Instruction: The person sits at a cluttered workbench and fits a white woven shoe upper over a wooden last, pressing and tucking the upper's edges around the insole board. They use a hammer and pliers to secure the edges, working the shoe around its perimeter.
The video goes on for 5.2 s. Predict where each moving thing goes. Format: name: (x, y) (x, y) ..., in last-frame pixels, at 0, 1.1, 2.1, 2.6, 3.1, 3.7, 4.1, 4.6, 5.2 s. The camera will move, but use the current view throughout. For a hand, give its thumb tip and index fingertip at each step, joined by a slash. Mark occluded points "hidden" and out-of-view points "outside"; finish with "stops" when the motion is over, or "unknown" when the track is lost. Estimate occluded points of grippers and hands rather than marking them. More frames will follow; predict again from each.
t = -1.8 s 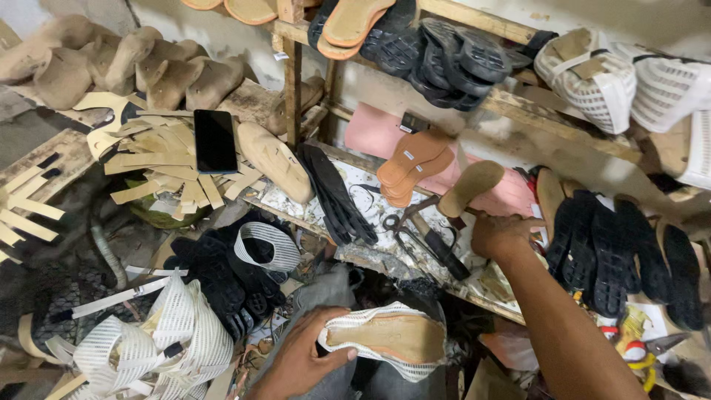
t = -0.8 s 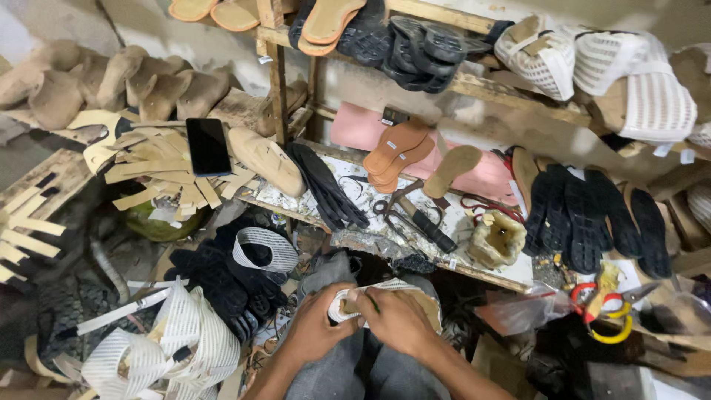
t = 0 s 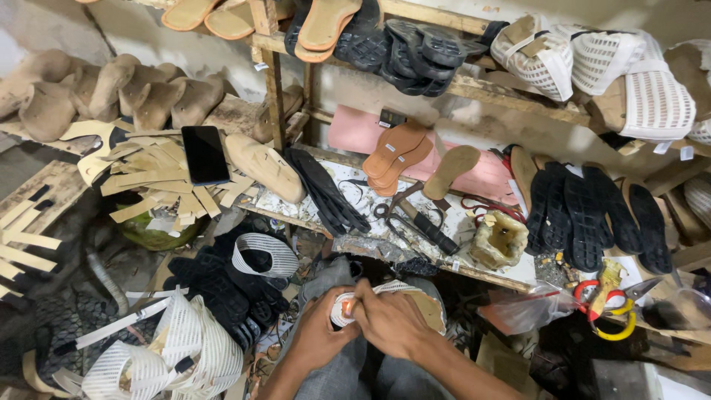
white woven shoe on wooden last: (391, 304) (389, 302) (375, 314) (374, 315) (374, 315) (373, 315) stops
left hand: (358, 326)/(355, 292) (357, 322)/(352, 288) (355, 329)/(350, 299) (348, 336)/(332, 299) (342, 333)/(326, 301) (316, 316)/(323, 303) (320, 317)/(317, 306) (310, 315)/(313, 298) (328, 338)/(328, 321)
right hand: (359, 302)/(364, 294) (354, 304)/(361, 298) (356, 352)/(344, 289) (348, 343)/(342, 296) (346, 341)/(337, 292) (334, 341)/(332, 293) (331, 344)/(333, 293) (327, 338)/(327, 284) (325, 341)/(332, 286)

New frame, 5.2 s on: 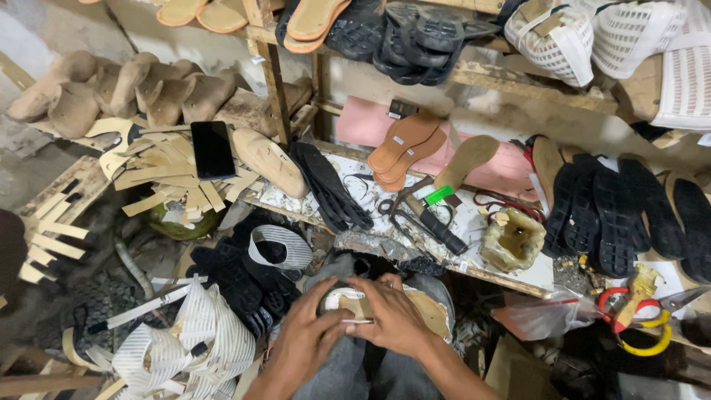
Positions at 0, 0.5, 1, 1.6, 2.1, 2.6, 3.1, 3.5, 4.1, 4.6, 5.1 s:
white woven shoe on wooden last: (387, 310) (388, 310) (387, 305) (386, 310) (387, 308) (384, 309) (383, 304) (384, 308) (386, 308) (374, 315) (374, 352)
left hand: (346, 330)/(346, 312) (354, 315)/(334, 278) (349, 313)/(337, 285) (337, 308)/(341, 287) (334, 306)/(337, 285) (332, 309)/(328, 288) (342, 310)/(332, 278) (341, 304)/(337, 282) (347, 324)/(338, 280) (352, 256)/(366, 249) (381, 288)/(387, 298)
right hand: (343, 332)/(350, 278) (352, 329)/(350, 281) (350, 331)/(348, 281) (353, 318)/(347, 285) (353, 310)/(345, 284) (348, 313)/(343, 286) (348, 308)/(342, 279) (349, 314)/(342, 286) (348, 319)/(343, 281) (368, 284)/(380, 280) (404, 305)/(392, 290)

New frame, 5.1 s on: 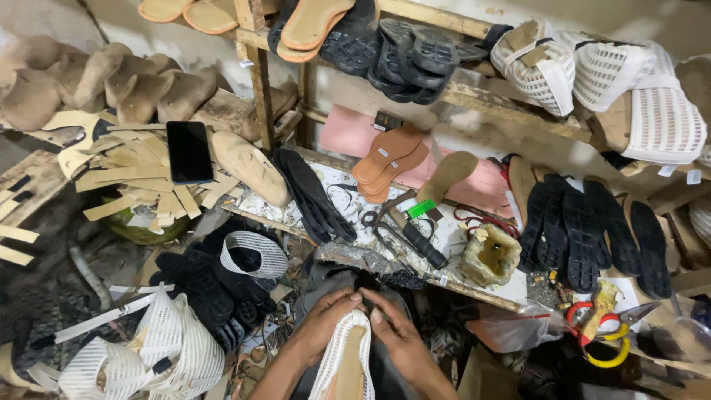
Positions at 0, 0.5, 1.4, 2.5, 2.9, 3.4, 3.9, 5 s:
white woven shoe on wooden last: (345, 362) (343, 377) (337, 387) (387, 338) (387, 330) (396, 331) (399, 329) (387, 328)
black-handled hammer: (414, 237) (414, 237) (414, 237) (414, 237) (415, 209) (385, 330) (376, 341) (382, 355)
left hand: (355, 297)/(360, 307) (350, 321)/(360, 324) (338, 326)/(344, 334) (355, 349)/(354, 295) (359, 336)/(357, 295) (361, 344)/(352, 298) (358, 343)/(352, 298) (348, 349)/(345, 301)
right hand: (378, 314)/(366, 298) (364, 342)/(354, 320) (350, 357)/(350, 321) (399, 231)/(403, 213) (412, 211)/(415, 196) (397, 335)/(399, 293) (379, 350)/(376, 316) (380, 341)/(388, 314)

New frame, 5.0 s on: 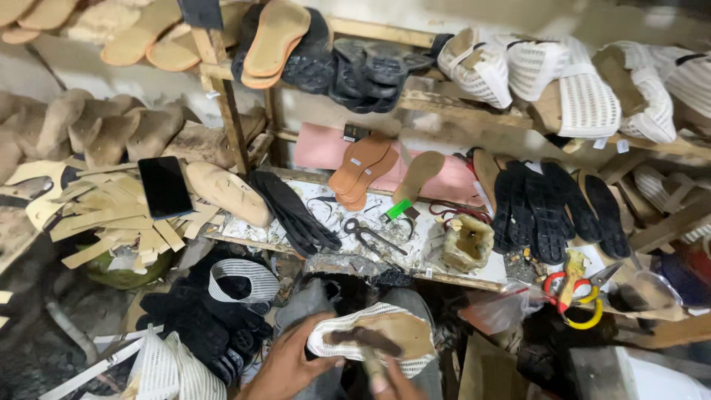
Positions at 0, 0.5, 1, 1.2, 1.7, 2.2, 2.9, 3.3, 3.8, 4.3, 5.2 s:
white woven shoe on wooden last: (375, 336) (364, 325) (321, 362) (338, 373) (341, 370) (344, 372) (341, 380) (345, 382) (350, 316) (357, 291) (337, 267)
black-handled hammer: (373, 362) (374, 226) (377, 240) stops
left hand: (340, 362)/(331, 315) (346, 355)/(367, 309) (326, 367)/(326, 346) (323, 369)/(327, 351) (313, 356)/(322, 351) (312, 359)/(317, 358) (304, 363)/(311, 365) (311, 366)/(322, 368) (314, 278)/(326, 284) (324, 247)/(334, 256) (301, 275)/(297, 273)
right hand: (372, 349)/(376, 321) (372, 238)/(363, 215) (333, 342)/(334, 314) (357, 346)/(355, 330) (370, 363)/(368, 359) (379, 356)/(374, 358) (372, 376)/(374, 378) (380, 373)/(377, 375) (373, 272)/(366, 278) (384, 254)/(375, 260) (361, 249)/(347, 256)

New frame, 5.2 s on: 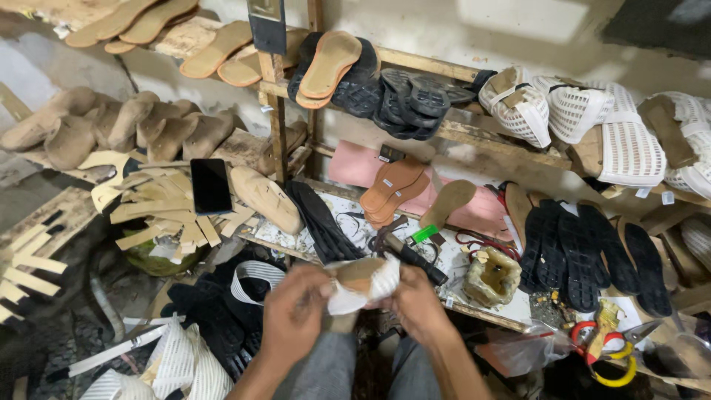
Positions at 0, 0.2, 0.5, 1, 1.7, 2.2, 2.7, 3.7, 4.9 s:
white woven shoe on wooden last: (362, 282) (318, 315) (302, 371) (320, 357) (320, 357) (320, 351) (317, 354) (315, 355) (299, 364)
green lighter: (424, 233) (424, 233) (424, 233) (434, 234) (374, 323) hidden hidden (427, 218) (418, 210)
metal pincer pliers: (389, 251) (389, 251) (389, 251) (389, 251) (389, 251) (389, 251) (389, 251) (392, 259) (360, 342)
left hand: (328, 285)/(325, 282) (343, 355)/(341, 343) (345, 399)/(350, 380) (314, 352)/(311, 337) (319, 358)/(308, 328) (316, 350)/(307, 318) (319, 358)/(315, 317) (311, 349)/(300, 323) (329, 357)/(316, 322)
right hand: (386, 268)/(372, 273) (355, 293)/(341, 291) (348, 360)/(323, 329) (403, 257)/(403, 243) (377, 324)/(382, 323) (356, 315)/(360, 340) (348, 327)/(350, 345) (402, 289)/(404, 273) (372, 359)/(365, 356)

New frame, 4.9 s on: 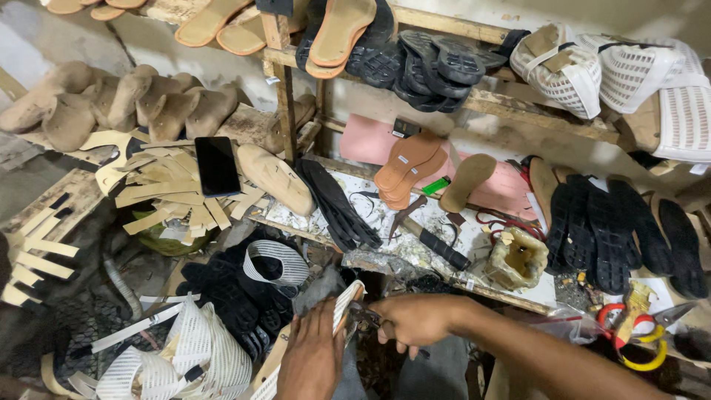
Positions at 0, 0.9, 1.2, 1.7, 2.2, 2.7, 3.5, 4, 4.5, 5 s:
white woven shoe on wooden last: (311, 339) (316, 337) (314, 332) (291, 343) (298, 333) (309, 337) (302, 341) (301, 295) (295, 327) (306, 312)
black-handled hammer: (432, 240) (432, 240) (432, 240) (432, 240) (432, 240) (431, 219) (360, 351) (397, 234) (415, 243) (415, 243)
metal pincer pliers: (372, 319) (352, 328) (339, 325) (322, 321) (424, 198) (431, 210) (431, 210) (431, 210) (439, 192) (343, 328)
left hand: (341, 332)/(326, 298) (326, 333)/(321, 296) (310, 318)/(312, 289) (302, 307)/(304, 292) (291, 306)/(289, 293) (310, 318)/(313, 296) (304, 332)/(304, 293) (302, 279)/(294, 254) (283, 355)/(276, 323) (296, 344)/(287, 314)
right hand: (384, 334)/(376, 332) (353, 344)/(362, 341) (342, 337)/(347, 331) (333, 333)/(336, 324) (418, 216)/(426, 195) (414, 231)/(423, 214) (349, 354)/(352, 327) (394, 250)/(388, 225) (438, 208)/(438, 201) (336, 338)/(341, 341)

